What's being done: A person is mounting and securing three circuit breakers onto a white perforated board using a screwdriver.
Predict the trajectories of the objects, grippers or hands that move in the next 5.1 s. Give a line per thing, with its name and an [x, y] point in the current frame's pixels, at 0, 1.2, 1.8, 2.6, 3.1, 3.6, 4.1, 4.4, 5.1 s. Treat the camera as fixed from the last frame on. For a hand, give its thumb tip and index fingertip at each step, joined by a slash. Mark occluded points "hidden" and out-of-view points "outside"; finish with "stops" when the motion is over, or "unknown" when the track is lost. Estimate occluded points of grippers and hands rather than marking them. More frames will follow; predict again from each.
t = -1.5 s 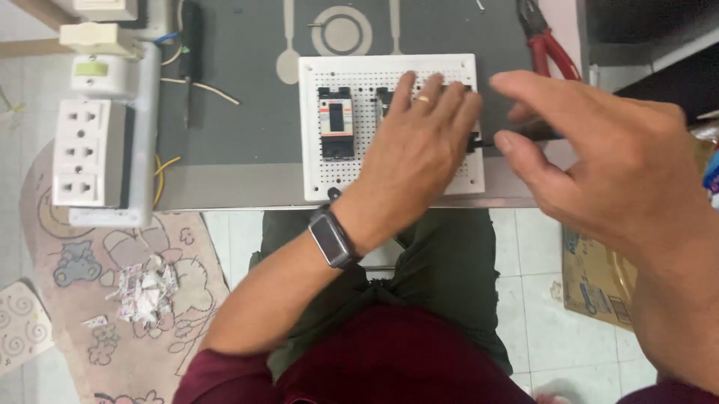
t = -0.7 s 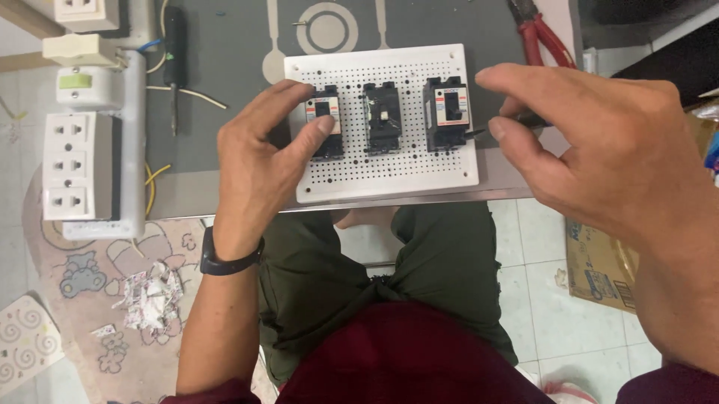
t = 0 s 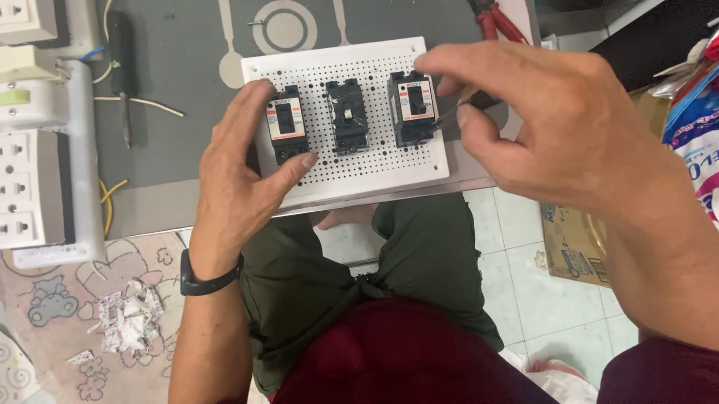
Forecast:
black screwdriver with blue cap: [476, 104] [482, 107] [487, 101] [486, 105] [492, 87] [493, 97] [484, 99] [488, 90] [483, 92]
left hand: [312, 156]/[269, 85] [317, 162]/[274, 89] [316, 163]/[272, 86] [322, 180]/[252, 74] [329, 183]/[251, 71] [320, 170]/[257, 78] [323, 170]/[264, 84] [325, 169]/[268, 85] [303, 153]/[257, 85]
right hand: [487, 100]/[429, 65] [463, 99]/[435, 87] [456, 103]/[443, 75] [472, 116]/[443, 66] [457, 83]/[461, 24] [493, 105]/[453, 60] [464, 74]/[444, 64] [466, 71]/[457, 47] [465, 96]/[444, 30]

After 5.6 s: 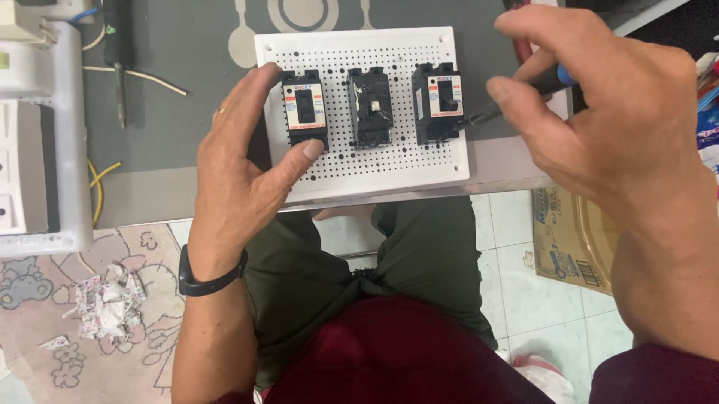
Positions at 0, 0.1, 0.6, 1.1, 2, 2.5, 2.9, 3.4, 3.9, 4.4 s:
black screwdriver with blue cap: [532, 90] [528, 96] [532, 93] [523, 106] [526, 108] [538, 90] [530, 102] [540, 90] [529, 88] [520, 100]
left hand: [318, 144]/[275, 71] [318, 145]/[277, 73] [318, 146]/[281, 75] [316, 146]/[278, 76] [294, 130]/[238, 55] [296, 130]/[247, 61] [297, 131]/[260, 71] [301, 129]/[276, 80] stops
right hand: [513, 66]/[510, 33] [505, 85]/[503, 35] [509, 76]/[515, 57] [520, 115]/[485, 57] [514, 115]/[487, 61] [510, 68]/[504, 45] [540, 106]/[523, 101] [519, 57]/[504, 60] [480, 73]/[494, 46] [527, 105]/[484, 62]

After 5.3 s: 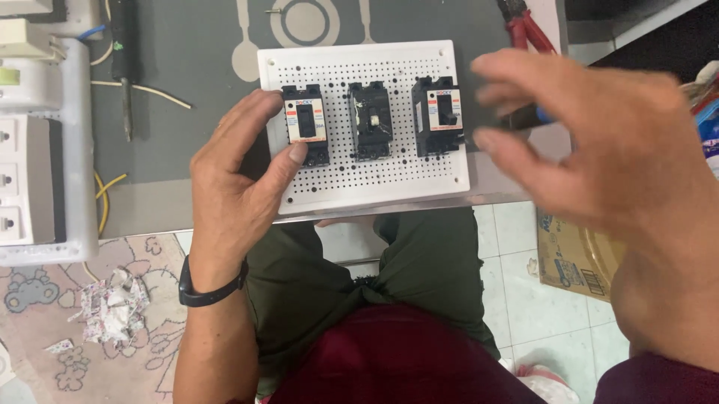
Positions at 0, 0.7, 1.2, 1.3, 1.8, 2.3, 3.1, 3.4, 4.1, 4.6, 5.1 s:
black screwdriver with blue cap: [519, 120] [510, 130] [508, 121] [512, 127] [511, 127] [529, 107] [522, 113] [525, 114] [511, 123] [516, 123] [522, 117]
left hand: [300, 144]/[278, 100] [300, 146]/[278, 100] [321, 163]/[282, 83] [323, 163]/[285, 82] [325, 163]/[284, 84] stops
right hand: [479, 128]/[483, 69] [501, 131]/[481, 69] [489, 141]/[480, 53] [492, 133]/[484, 73] [492, 144]/[481, 71] [491, 97]/[518, 76] [521, 102]/[491, 75] [530, 96]/[484, 67] [468, 122]/[468, 84] [528, 130]/[460, 94] [501, 103]/[484, 76]

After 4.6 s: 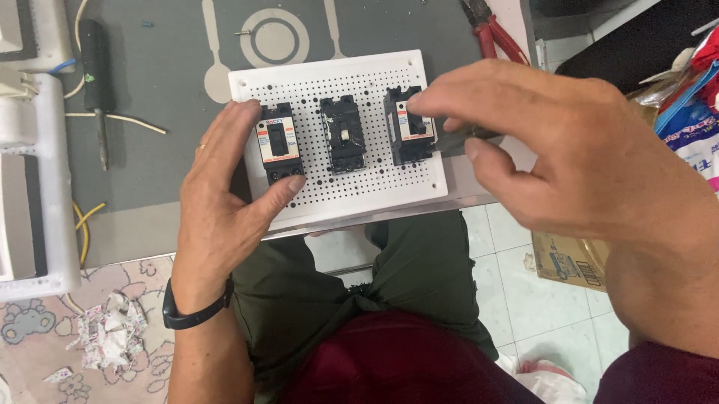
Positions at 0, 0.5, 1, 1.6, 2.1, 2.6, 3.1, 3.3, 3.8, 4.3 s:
black screwdriver with blue cap: [476, 131] [485, 124] [481, 136] [489, 140] [454, 148] [476, 122] [473, 130] [471, 134] [452, 142] [467, 151]
left hand: [297, 179]/[257, 107] [300, 179]/[257, 109] [308, 189]/[264, 105] [300, 188]/[264, 107] stops
right hand: [490, 138]/[420, 107] [466, 111]/[445, 86] [484, 133]/[440, 115] [445, 140]/[464, 125] [470, 147]/[467, 151] [449, 139]/[524, 117] [479, 131]/[429, 137] [452, 134]/[469, 124] [449, 137]/[434, 130] [445, 163]/[416, 121]

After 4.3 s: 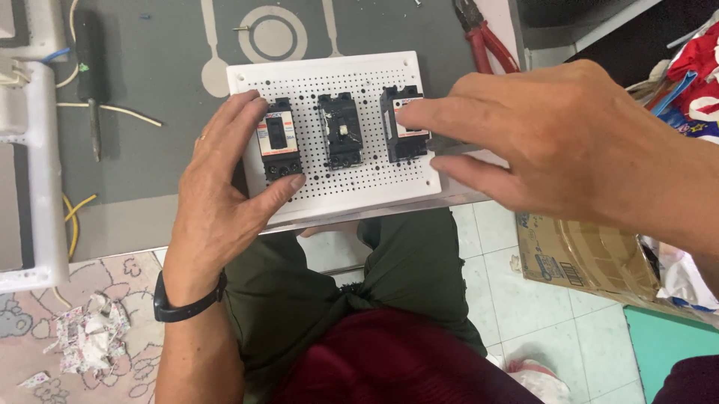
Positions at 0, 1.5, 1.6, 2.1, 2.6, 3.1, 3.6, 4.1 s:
black screwdriver with blue cap: [463, 146] [466, 124] [459, 138] [475, 129] [499, 125] [467, 136] [424, 140] [449, 130]
right hand: [441, 158]/[415, 115] [450, 134]/[420, 101] [462, 153]/[410, 114] [441, 124]/[425, 103] [465, 99]/[468, 100] [433, 132]/[404, 104] [431, 125]/[387, 102] [447, 134]/[409, 86]

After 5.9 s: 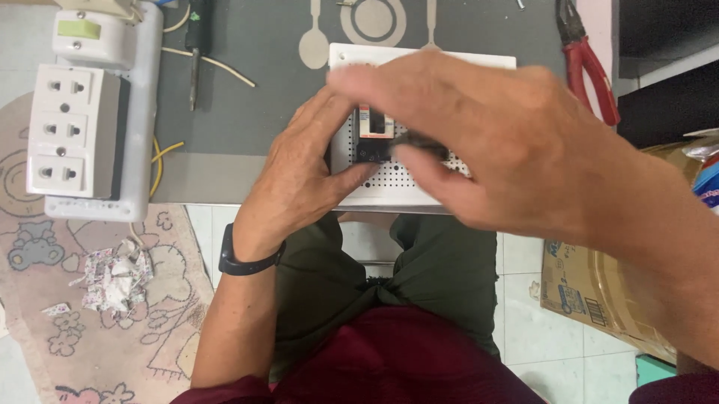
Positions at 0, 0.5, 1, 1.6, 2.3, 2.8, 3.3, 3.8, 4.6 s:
black screwdriver with blue cap: [420, 144] [421, 134] [441, 136] [398, 139] [391, 126] hidden hidden hidden hidden
left hand: [369, 168]/[370, 88] [370, 169]/[363, 75] [369, 170]/[368, 78] [371, 168]/[368, 91] [362, 163]/[378, 82] [372, 159]/[379, 102] [370, 161]/[373, 93] [372, 161]/[373, 93] [379, 157]/[369, 78]
right hand: [409, 138]/[349, 81] [391, 133]/[362, 70] [392, 127]/[392, 96] [389, 126]/[322, 96] [383, 116]/[326, 58] [385, 103]/[359, 84] [364, 111]/[362, 93] [374, 121]/[357, 101] [396, 112]/[357, 100]

